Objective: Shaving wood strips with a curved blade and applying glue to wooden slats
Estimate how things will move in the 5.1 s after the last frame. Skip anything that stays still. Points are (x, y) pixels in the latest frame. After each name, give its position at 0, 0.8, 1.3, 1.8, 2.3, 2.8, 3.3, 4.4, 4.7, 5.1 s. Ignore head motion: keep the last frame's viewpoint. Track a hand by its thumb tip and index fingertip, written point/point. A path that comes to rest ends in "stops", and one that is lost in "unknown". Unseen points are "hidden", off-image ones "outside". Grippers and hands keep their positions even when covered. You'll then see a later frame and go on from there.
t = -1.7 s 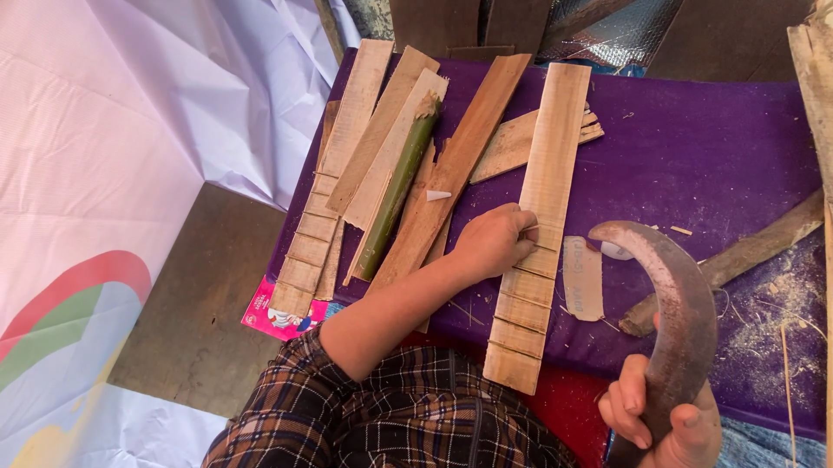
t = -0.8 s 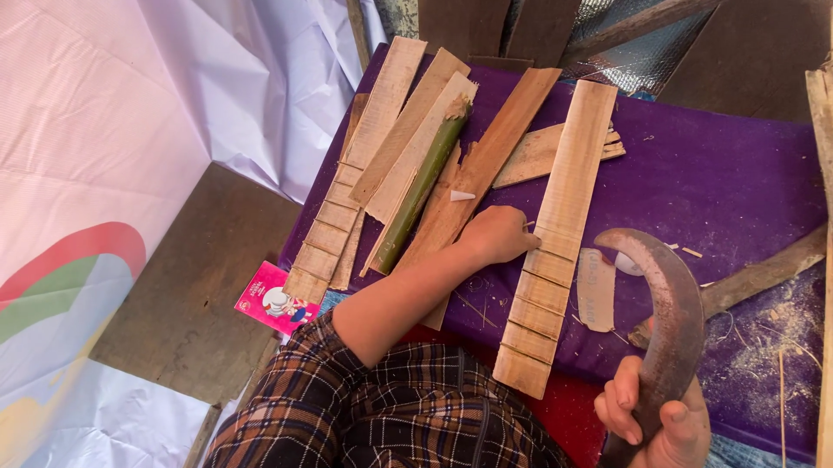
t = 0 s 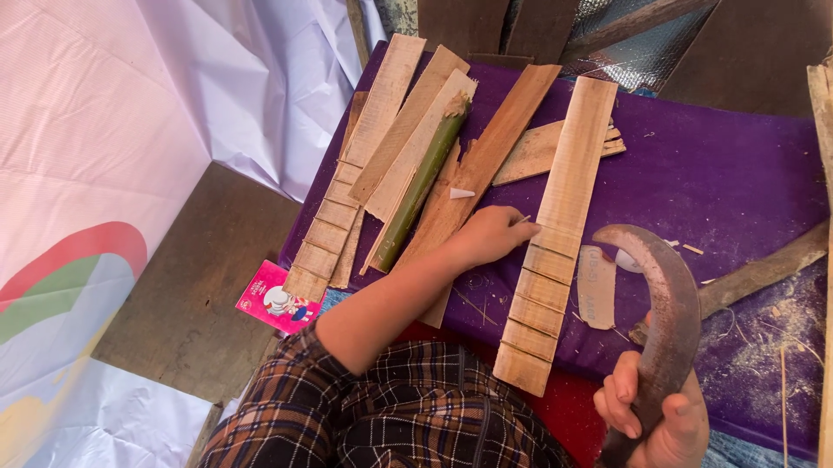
curved metal blade: (674, 312) (576, 299) (675, 315) (681, 310) (658, 307) (646, 304) (640, 303) (639, 303) (632, 302) (619, 302)
thin wood sliver: (552, 231) (541, 305) (557, 232) (558, 240) (558, 232) (558, 234) (559, 234) (560, 232) (559, 232) (566, 254)
left hand: (537, 230)/(524, 238) (517, 302)/(520, 304) (528, 219)/(530, 225) (533, 227)/(527, 225) (528, 218)/(525, 223) (531, 218)/(525, 225) (531, 220)/(524, 226) (537, 219)/(526, 222) (532, 220)/(525, 222) (536, 238)/(535, 242)
right hand: (676, 392)/(649, 315) (584, 348)/(563, 300) (674, 386)/(662, 329) (683, 378)/(667, 329) (661, 369)/(641, 325) (650, 366)/(635, 326) (644, 362)/(626, 317) (641, 361)/(625, 319) (637, 362)/(622, 322) (616, 370)/(618, 312)

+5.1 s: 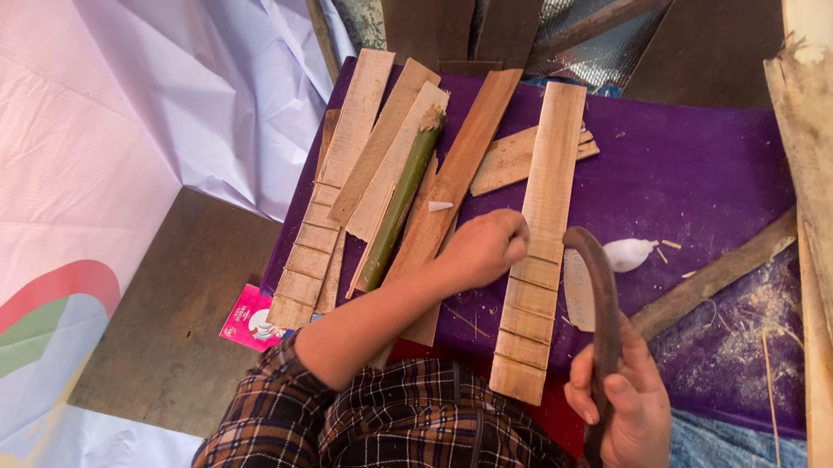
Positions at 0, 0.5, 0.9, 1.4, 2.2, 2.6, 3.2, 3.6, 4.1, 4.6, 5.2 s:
curved metal blade: (607, 307) (527, 303) (522, 304) (515, 305) (514, 303) (507, 306) (504, 306) (508, 301) (502, 301) (494, 301) (526, 291)
thin wood sliver: (551, 258) (569, 303) (565, 333) (563, 335) (562, 338) (542, 310) (539, 315) (545, 323) (537, 330) (530, 340) (462, 324)
left hand: (519, 244)/(519, 248) (524, 308)/(521, 312) (526, 326)/(546, 324) (514, 313)/(520, 315) (518, 345)/(517, 340) (507, 313)/(501, 320) (505, 319)/(504, 326) (508, 317)/(505, 334) (506, 339)/(504, 343) (501, 335)/(498, 344) (472, 348)/(489, 346)
right hand: (609, 377)/(607, 316) (530, 382)/(563, 307) (522, 384)/(558, 305) (521, 389)/(555, 306) (518, 383)/(542, 309) (513, 386)/(544, 308) (512, 383)/(548, 300) (515, 377)/(552, 298) (510, 379)/(534, 319) (499, 374)/(519, 339) (536, 355)/(542, 350)

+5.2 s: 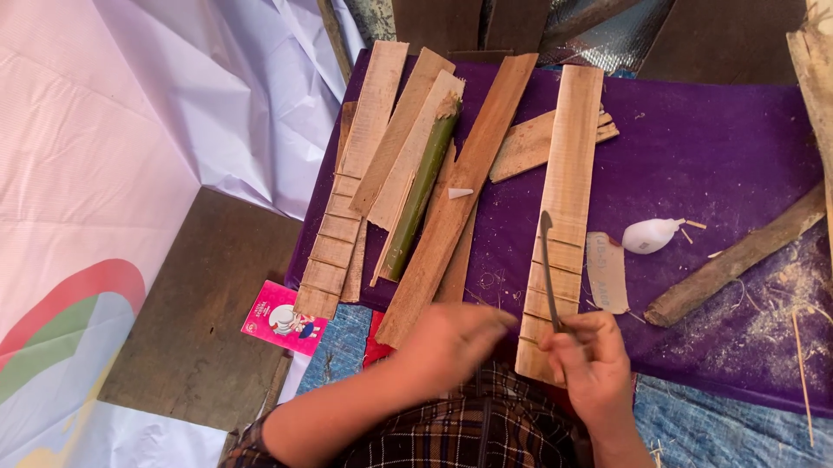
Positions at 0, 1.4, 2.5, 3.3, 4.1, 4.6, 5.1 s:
curved metal blade: (548, 273) (517, 292) (500, 291) (551, 277) (527, 291) (522, 291) (519, 289)
thin wood sliver: (488, 304) (535, 313) hidden (536, 288) hidden hidden hidden
left hand: (499, 327)/(516, 326) (518, 301)/(522, 301) (501, 302)/(502, 310) (523, 284)/(519, 296) (528, 308)/(529, 314) (525, 308)/(526, 315) (524, 307)/(518, 321)
right hand: (560, 336)/(567, 331) (527, 373)/(539, 303) (511, 360)/(514, 305) (564, 360)/(564, 292) (537, 371)/(535, 309) (533, 368)/(528, 308) (536, 364)/(527, 308)

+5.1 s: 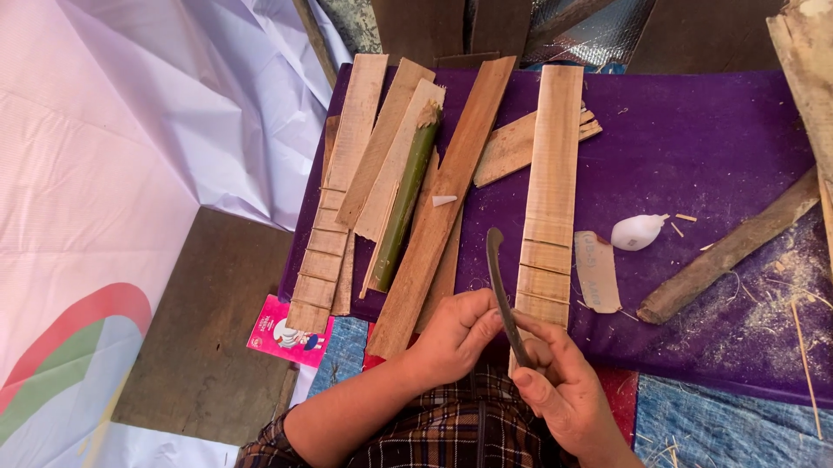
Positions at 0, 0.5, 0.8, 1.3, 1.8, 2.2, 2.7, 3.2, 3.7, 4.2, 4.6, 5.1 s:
curved metal blade: (501, 296) (552, 284) (517, 296) (507, 298) (493, 301) (503, 307) (531, 299) (540, 292) (545, 292) (542, 303) (525, 302) (516, 309)
left hand: (506, 314)/(502, 329) (505, 307)/(512, 318) (515, 316)/(515, 331) (515, 316)/(523, 329) (503, 315)/(501, 331) (525, 351)/(529, 366) (537, 340)/(528, 354) (546, 332)/(542, 347) (541, 321)/(523, 344) (537, 306)/(525, 318) (525, 302)/(511, 313) (518, 323)/(514, 327)
right hand: (519, 373)/(511, 315) (558, 360)/(555, 315) (534, 377)/(539, 303) (518, 378)/(519, 310) (512, 376)/(509, 315) (533, 398)/(519, 330) (562, 386)/(547, 320) (565, 379)/(555, 314) (563, 372)/(558, 307) (556, 388)/(557, 313) (538, 390)/(541, 310) (535, 400)/(540, 311)

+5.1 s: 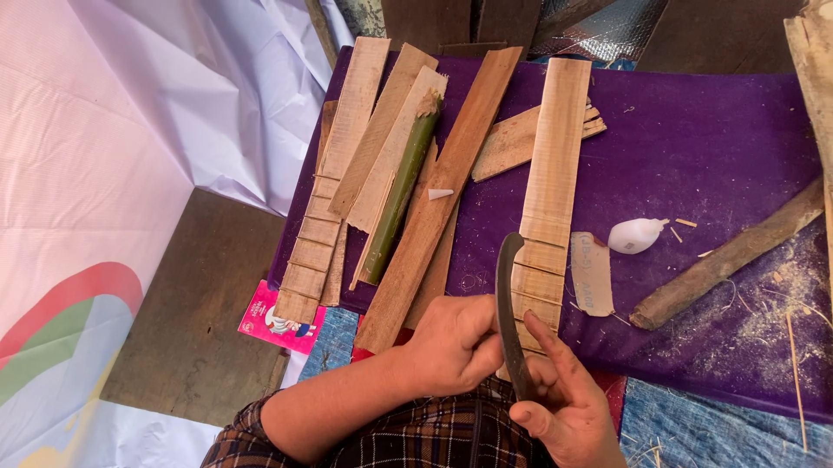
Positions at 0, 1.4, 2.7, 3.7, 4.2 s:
curved metal blade: (505, 312) (677, 309) (697, 303) (668, 296) (661, 295)
left hand: (505, 327)/(501, 331) (535, 215)/(531, 216) (519, 199)/(533, 198) (523, 230)/(526, 232) (530, 232)/(528, 232)
right hand: (518, 407)/(529, 315) (677, 398)/(669, 296) (701, 387)/(689, 311) (676, 377)/(648, 332) (670, 375)/(646, 299)

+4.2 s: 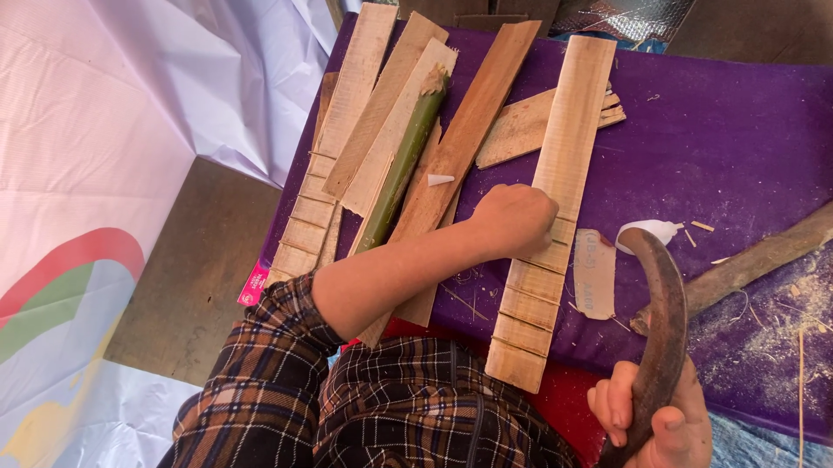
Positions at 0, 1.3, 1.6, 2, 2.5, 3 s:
curved metal blade: (668, 315) (657, 317) (660, 319) (683, 345) (776, 393) (756, 391)
right hand: (668, 405)/(651, 316) (655, 410)/(643, 317) (657, 411)/(645, 319) (668, 461)/(648, 350) (680, 432)/(770, 403) (672, 411)/(763, 431)

